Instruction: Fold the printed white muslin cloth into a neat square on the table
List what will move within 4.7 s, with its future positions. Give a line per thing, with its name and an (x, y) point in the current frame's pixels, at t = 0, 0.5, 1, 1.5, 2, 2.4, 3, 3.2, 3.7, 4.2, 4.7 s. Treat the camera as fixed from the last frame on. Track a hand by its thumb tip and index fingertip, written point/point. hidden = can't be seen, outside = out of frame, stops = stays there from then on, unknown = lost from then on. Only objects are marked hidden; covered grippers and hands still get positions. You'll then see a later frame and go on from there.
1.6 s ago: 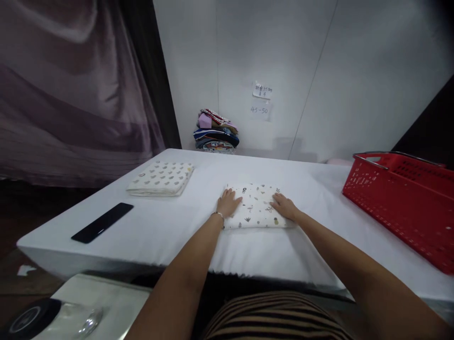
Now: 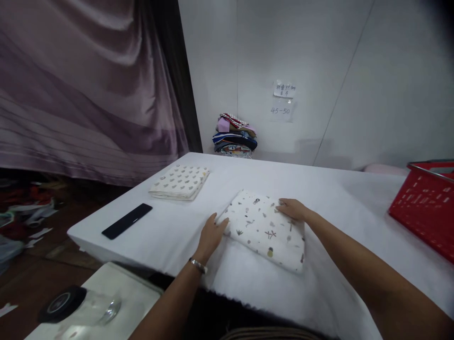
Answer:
folded white printed muslin cloth: (264, 227) (265, 231) (260, 225) (252, 209) (249, 208) stops
left hand: (225, 220)/(218, 214) (226, 205)/(226, 196) (239, 202)/(230, 192) (248, 198)/(246, 193) (264, 231)/(263, 226) (270, 235)/(264, 225) (261, 241)/(264, 239) (264, 242)/(262, 239) (260, 241)/(261, 242) (264, 245)/(262, 244) (267, 242)/(260, 239)
right hand: (278, 207)/(278, 201) (280, 218)/(282, 216) (281, 222)/(284, 226) (267, 228)/(264, 227) (265, 253)/(264, 251) (284, 194)/(283, 197) (275, 193)/(276, 194) (274, 192)/(276, 194) (276, 191)/(278, 193) (278, 196)/(279, 199) (282, 193)/(280, 192)

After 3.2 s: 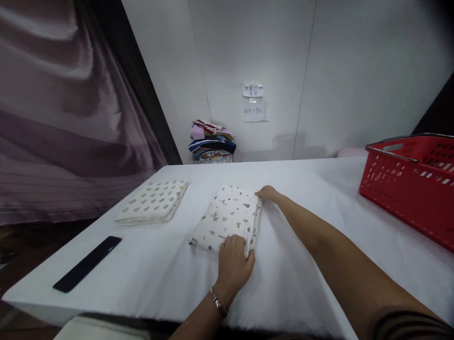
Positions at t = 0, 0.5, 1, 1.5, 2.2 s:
left hand: (249, 252)/(248, 249) (245, 252)/(246, 253) (249, 255)/(248, 255) (252, 251)/(245, 249) (248, 232)/(247, 231)
right hand: (256, 195)/(259, 196) (258, 193)/(260, 195) (260, 198)/(262, 200) (263, 194)/(262, 193) (261, 210)/(254, 207)

